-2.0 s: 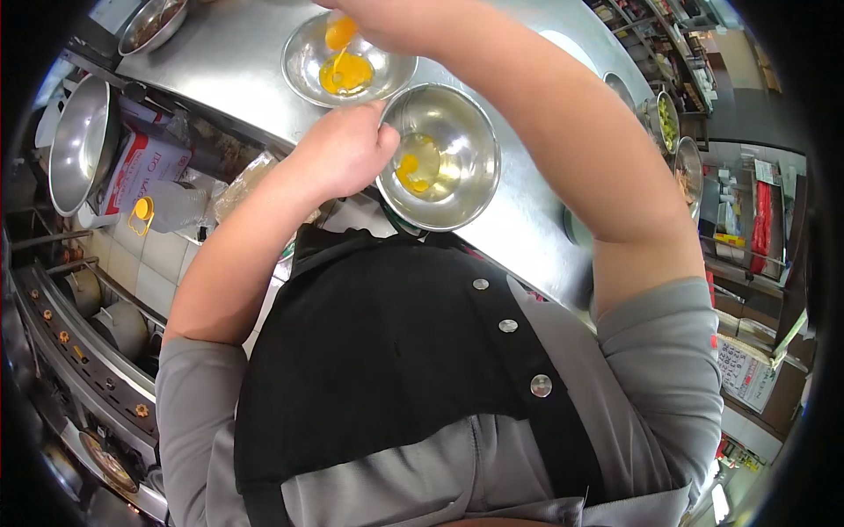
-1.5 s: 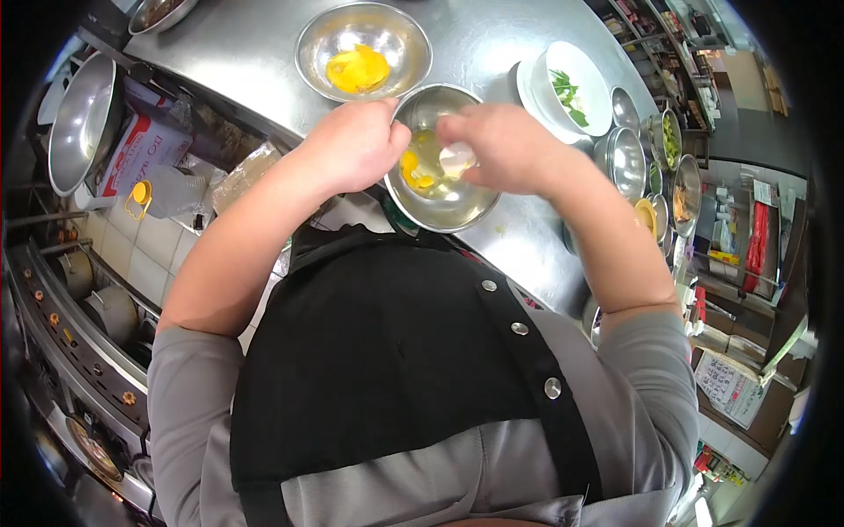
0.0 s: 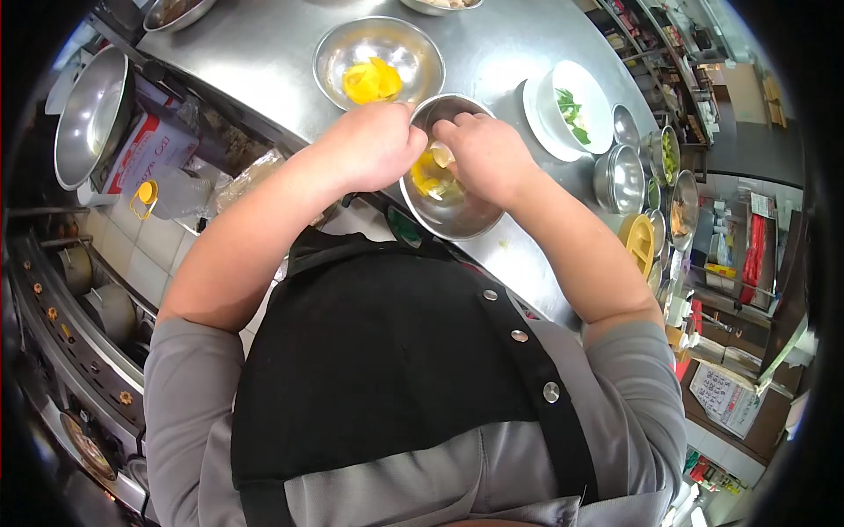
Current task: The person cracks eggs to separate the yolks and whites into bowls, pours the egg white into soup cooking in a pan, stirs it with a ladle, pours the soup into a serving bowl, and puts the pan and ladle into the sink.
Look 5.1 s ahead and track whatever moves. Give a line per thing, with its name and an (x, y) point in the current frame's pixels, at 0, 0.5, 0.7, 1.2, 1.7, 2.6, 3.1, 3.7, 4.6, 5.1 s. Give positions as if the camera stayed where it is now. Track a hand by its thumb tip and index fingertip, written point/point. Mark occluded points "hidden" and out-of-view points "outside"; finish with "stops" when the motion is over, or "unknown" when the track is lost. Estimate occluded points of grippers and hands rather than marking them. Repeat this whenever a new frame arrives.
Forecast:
small steel mixing bowl: (451, 171) (457, 164) (461, 164) (451, 163) (453, 169) (551, 330) (575, 436) (562, 481) outside outside
white eggshell half: (443, 154) (429, 192) (427, 198) (454, 87) outside (646, 417) (573, 486) hidden hidden hidden
left hand: (414, 132)/(399, 130) (419, 135)/(403, 133) (419, 134)/(403, 132) (406, 129)/(393, 126) (405, 133)/(393, 125) (559, 308)/(551, 297) (596, 431)/(591, 426) (581, 478)/(577, 475) outside outside
right hand: (458, 163)/(448, 139) (439, 209)/(424, 188) (436, 218)/(427, 200) (474, 108)/(472, 98) (421, 1)/(418, 1) (640, 430)/(644, 411) (572, 484)/(569, 485) (521, 524)/(521, 522) outside outside

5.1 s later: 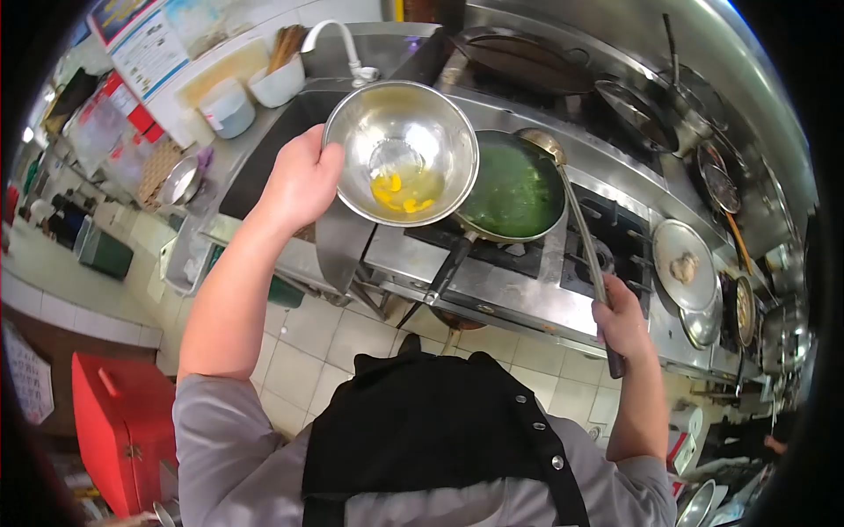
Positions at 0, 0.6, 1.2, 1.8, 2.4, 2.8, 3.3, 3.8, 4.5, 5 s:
small steel mixing bowl: (401, 153) (480, 103) (503, 82) (525, 81) (510, 73) (513, 75) (560, 62) (437, 21) (297, 186) (330, 143)
long steel ladle with wooden grip: (575, 215) (591, 217) (592, 224) (611, 231) (610, 234) (601, 239) (615, 249) (604, 238) (544, 203) (549, 207)
left hand: (334, 146)/(338, 146) (430, 78)/(431, 74) (457, 67)/(458, 57) (489, 65)/(485, 48) (474, 57)/(474, 42) (473, 55)/(472, 38) (526, 42)/(525, 21) (393, 12)/(374, 8) (280, 182)/(283, 192) (234, 121)/(250, 116)
right hand: (596, 307)/(593, 279) (598, 334)/(595, 304) (598, 334)/(592, 306) (608, 357)/(604, 322) (608, 363)/(605, 326) (603, 354)/(596, 320) (603, 375)/(602, 337) (604, 353)/(598, 320) (573, 316)/(564, 285) (570, 313)/(563, 284)

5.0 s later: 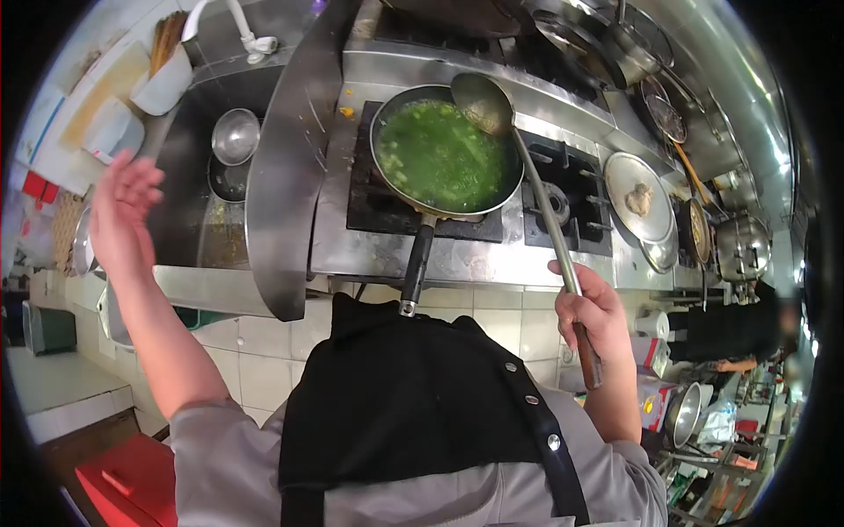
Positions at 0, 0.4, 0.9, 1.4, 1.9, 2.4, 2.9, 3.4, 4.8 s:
long steel ladle with wooden grip: (538, 192) (553, 217) (561, 233) (545, 206) (527, 212) (552, 216) (575, 231) (556, 209) (521, 224)
left hand: (110, 172)/(129, 153) (432, 253)/(432, 264) (400, 264)/(418, 292) (297, 384)/(293, 399) (310, 347)/(303, 352) (302, 388)/(297, 400) (330, 355)/(326, 365) (429, 258)/(433, 278) (420, 255)/(422, 275)
right hand: (570, 303)/(554, 269) (575, 316)/(561, 283) (578, 328)/(566, 297) (559, 309)/(551, 281) (530, 298)/(526, 280) (559, 303)/(546, 283) (576, 319)/(566, 295) (554, 311)/(551, 285) (529, 301)/(538, 273)

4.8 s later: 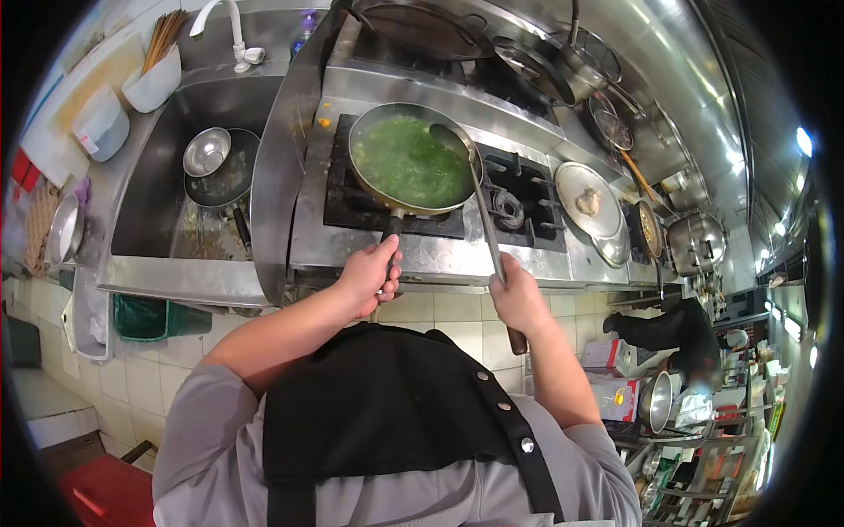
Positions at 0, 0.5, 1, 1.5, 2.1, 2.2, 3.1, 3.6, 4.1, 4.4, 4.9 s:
long steel ladle with wooden grip: (483, 211) (464, 186) (439, 192) (500, 192) (486, 188) (486, 191) (489, 192) (482, 194) stops
right hand: (495, 277)/(501, 254) (494, 262)/(499, 228) (489, 260)/(482, 221) (529, 269)/(532, 235) (507, 251)/(511, 225) (501, 255)/(507, 231) (501, 255)/(507, 230) (494, 253)/(500, 231) (494, 254)/(497, 235) (495, 255)/(498, 236) (491, 255)/(491, 237)

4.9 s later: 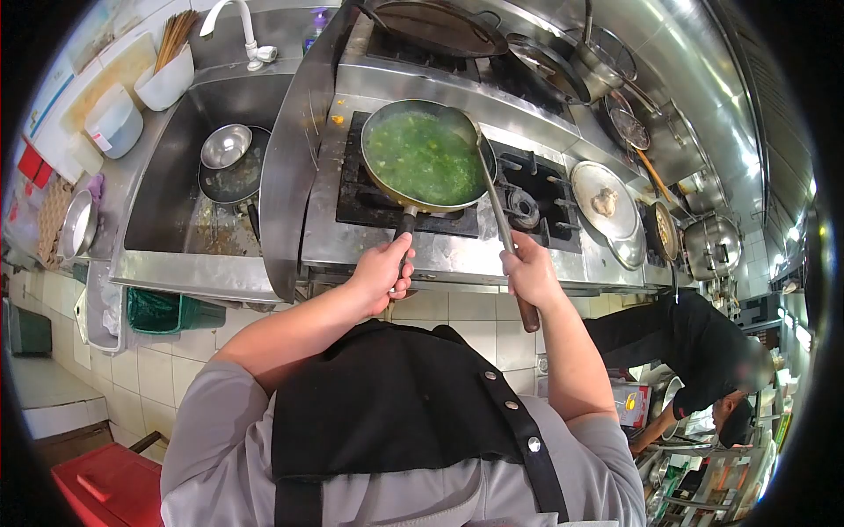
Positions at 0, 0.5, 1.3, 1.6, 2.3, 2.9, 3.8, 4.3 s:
long steel ladle with wooden grip: (493, 194) (490, 201) (496, 204) (497, 191) (501, 209) (481, 175) (488, 178) (478, 192)
right hand: (503, 255)/(504, 237) (504, 253)/(496, 244) (522, 272)/(511, 256) (512, 252)/(517, 229) (514, 279)/(518, 257) (498, 237)/(505, 213) (506, 246)/(513, 220) (496, 248)/(493, 233)

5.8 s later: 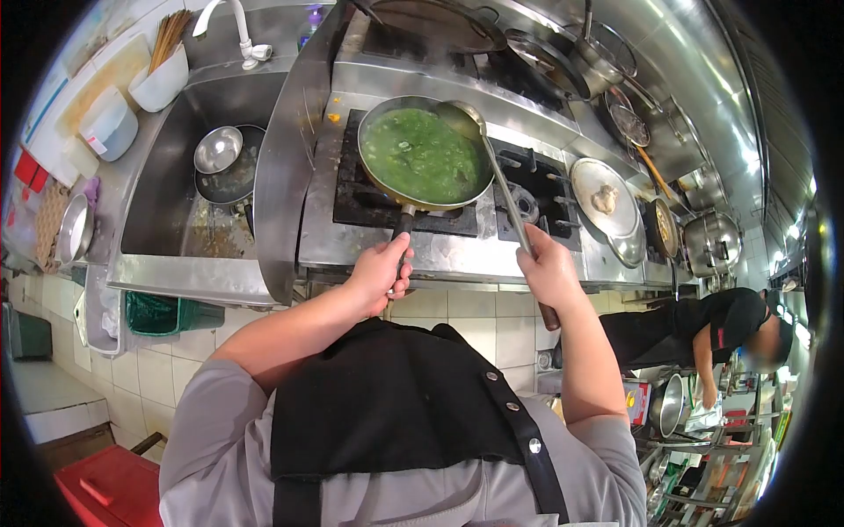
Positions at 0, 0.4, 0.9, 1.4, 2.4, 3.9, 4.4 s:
long steel ladle with wooden grip: (504, 188) (490, 212) (477, 228) (472, 181) (510, 185) (461, 190) (469, 202)
right hand: (521, 255)/(527, 229) (522, 280)/(512, 263) (528, 302)/(516, 282) (488, 239)/(486, 225) (532, 252)/(536, 224) (481, 242)/(476, 241) (509, 280)/(503, 260)

